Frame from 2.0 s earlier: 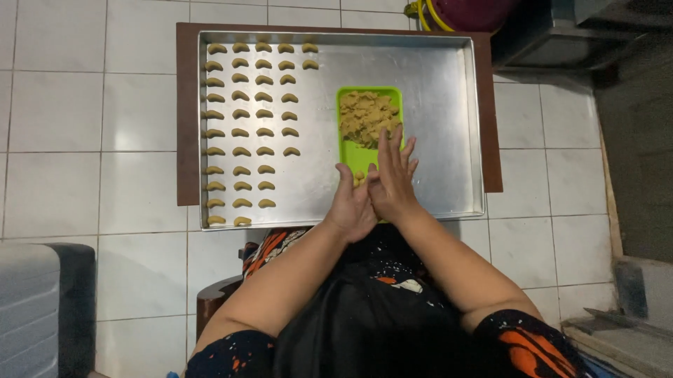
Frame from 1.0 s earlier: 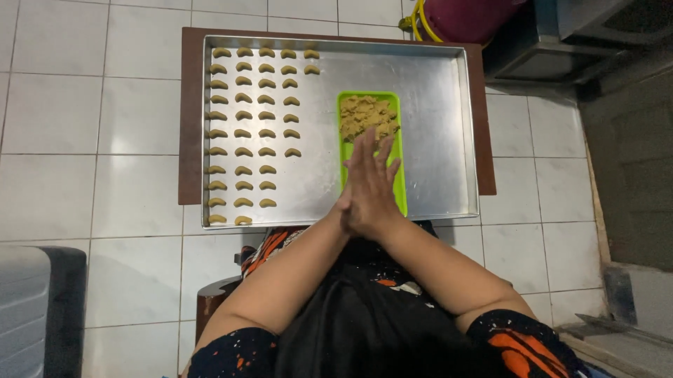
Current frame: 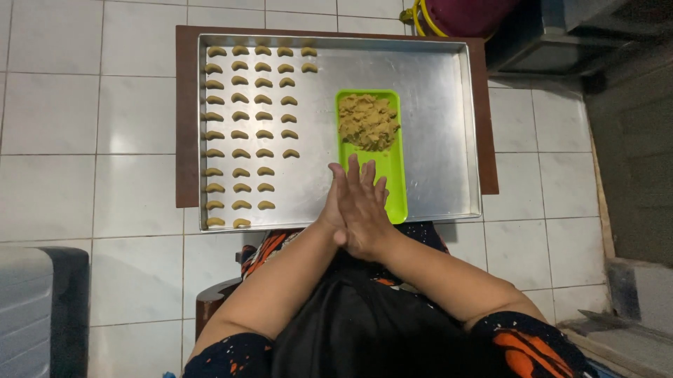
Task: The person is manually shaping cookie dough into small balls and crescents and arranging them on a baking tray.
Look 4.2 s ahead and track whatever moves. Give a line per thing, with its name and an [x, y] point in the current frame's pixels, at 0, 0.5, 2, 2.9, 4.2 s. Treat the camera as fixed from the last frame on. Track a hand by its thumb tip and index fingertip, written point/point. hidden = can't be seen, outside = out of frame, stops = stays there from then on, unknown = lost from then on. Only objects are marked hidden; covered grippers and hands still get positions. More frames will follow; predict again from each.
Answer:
left hand: [327, 157]/[375, 162] [346, 227]/[348, 168] [324, 165]/[371, 176] [317, 151]/[334, 151] [357, 166]/[379, 166]
right hand: [332, 249]/[340, 169] [334, 255]/[329, 180] [361, 175]/[377, 138] [366, 153]/[372, 139] [375, 218]/[354, 213]

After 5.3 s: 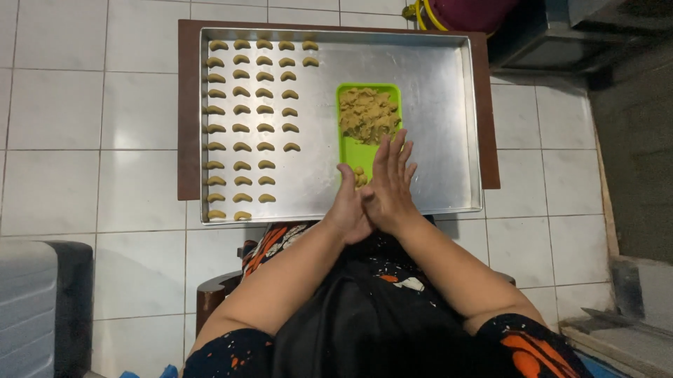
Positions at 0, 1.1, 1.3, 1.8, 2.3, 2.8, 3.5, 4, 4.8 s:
left hand: [335, 165]/[396, 169] [336, 244]/[339, 174] [320, 166]/[384, 161] [323, 165]/[391, 165] [324, 165]/[387, 165] [325, 165]/[386, 164] [312, 164]/[377, 155] [320, 161]/[375, 160] [316, 163]/[368, 161]
right hand: [361, 190]/[386, 135] [346, 209]/[369, 154] [356, 184]/[384, 139] [355, 183]/[378, 136] [355, 181]/[377, 129] [337, 198]/[363, 134] [350, 196]/[364, 151] [360, 191]/[379, 143] [336, 235]/[342, 175]

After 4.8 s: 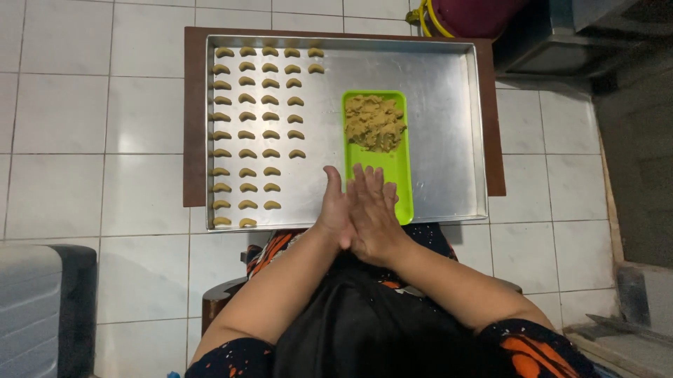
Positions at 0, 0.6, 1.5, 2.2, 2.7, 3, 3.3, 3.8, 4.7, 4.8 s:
small cookie dough ball: hidden [372, 207] hidden hidden hidden hidden hidden hidden [357, 206] [350, 199]
left hand: [323, 167]/[375, 166] [319, 165]/[380, 163] [326, 163]/[366, 172] [327, 164]/[388, 169] [325, 169]/[391, 167] [327, 167]/[382, 174] [336, 173]/[390, 180] [338, 170]/[391, 175] [333, 165]/[365, 183] [330, 165]/[352, 176]
right hand: [341, 241]/[348, 180] [361, 208]/[376, 156] [332, 249]/[339, 183] [365, 191]/[385, 146] [364, 193]/[382, 147] [334, 253]/[337, 187] [345, 199]/[367, 142] [344, 202]/[360, 148] [372, 189]/[382, 158] [386, 170]/[390, 162]

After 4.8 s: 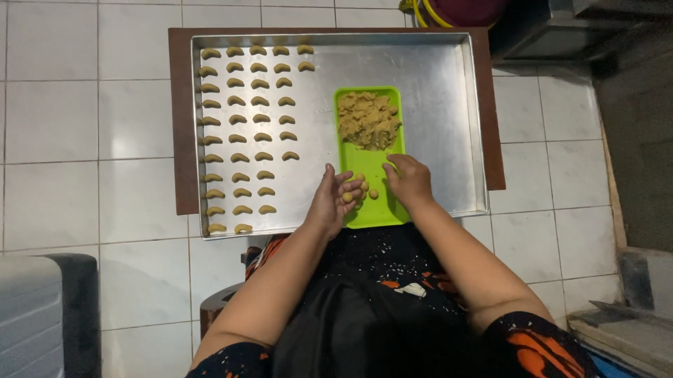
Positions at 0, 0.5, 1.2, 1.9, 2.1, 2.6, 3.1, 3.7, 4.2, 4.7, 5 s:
left hand: [325, 164]/[349, 174] [319, 155]/[335, 154] [326, 159]/[336, 157] [357, 172]/[368, 164] [360, 180]/[374, 170] [314, 174]/[372, 176] [309, 179]/[370, 170] [331, 180]/[389, 181] [328, 169]/[386, 155] [305, 171]/[373, 188] [310, 174]/[355, 173]
right hand: [383, 166]/[387, 157] [372, 150]/[383, 133] [384, 164]/[385, 166] [364, 220]/[350, 212] [371, 230]/[356, 224] [332, 253]/[329, 184] [341, 236]/[355, 182] [349, 200]/[376, 147] [334, 210]/[356, 153] [349, 201]/[372, 143] [339, 248]/[336, 188]

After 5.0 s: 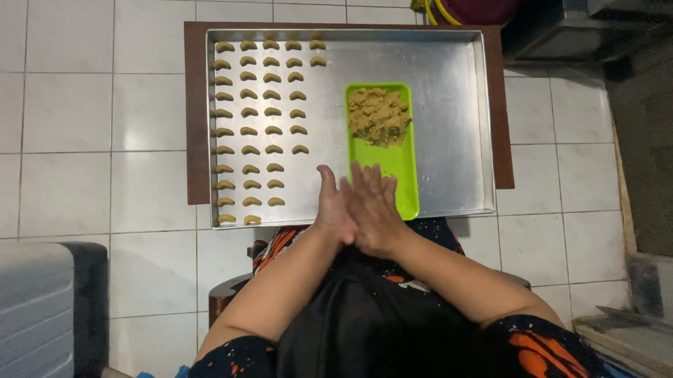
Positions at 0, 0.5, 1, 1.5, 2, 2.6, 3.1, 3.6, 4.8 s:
small cookie dough ball: [367, 208] [365, 209] [362, 210] [350, 205] [339, 201] [337, 193] [348, 198] [366, 219] hidden
left hand: [315, 165]/[360, 166] [316, 170]/[375, 179] [308, 165]/[371, 173] [333, 172]/[383, 170] [303, 165]/[361, 163] [300, 156]/[357, 153] [315, 160]/[359, 157] [321, 169]/[368, 192] [284, 181]/[356, 175]
right hand: [343, 238]/[341, 179] [348, 221]/[351, 172] [361, 186]/[375, 124] [353, 180]/[375, 133] [376, 155]/[379, 146] [374, 149]/[377, 147] [354, 197]/[356, 184] [361, 203]/[359, 157] [326, 206]/[332, 159]

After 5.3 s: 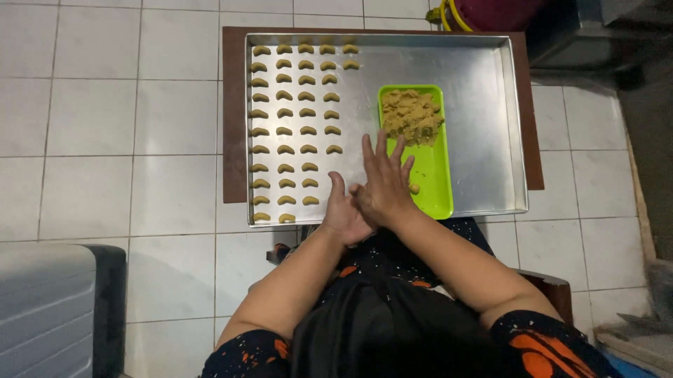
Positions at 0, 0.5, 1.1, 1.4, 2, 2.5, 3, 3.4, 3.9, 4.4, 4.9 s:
small cookie dough ball: hidden hidden hidden [356, 196] [402, 170] hidden hidden hidden hidden hidden hidden
small piece of cookie dough: hidden hidden hidden hidden hidden hidden hidden [368, 178] [351, 196] hidden hidden
left hand: [322, 169]/[363, 182] [318, 171]/[375, 165] [320, 214]/[315, 167] [314, 167]/[364, 165] [341, 163]/[375, 168] [344, 164]/[374, 169] [344, 163]/[373, 169] [344, 163]/[373, 166] [319, 159]/[375, 160] [327, 171]/[379, 168] [321, 171]/[377, 169]
right hand: [347, 189]/[365, 139] [333, 187]/[346, 139] [327, 201]/[327, 155] [358, 199]/[352, 175] [404, 177]/[407, 167] [401, 141]/[409, 137] [410, 158]/[416, 156] [386, 200]/[371, 176] [370, 211]/[363, 205] [348, 185]/[358, 147] [333, 183]/[357, 132]

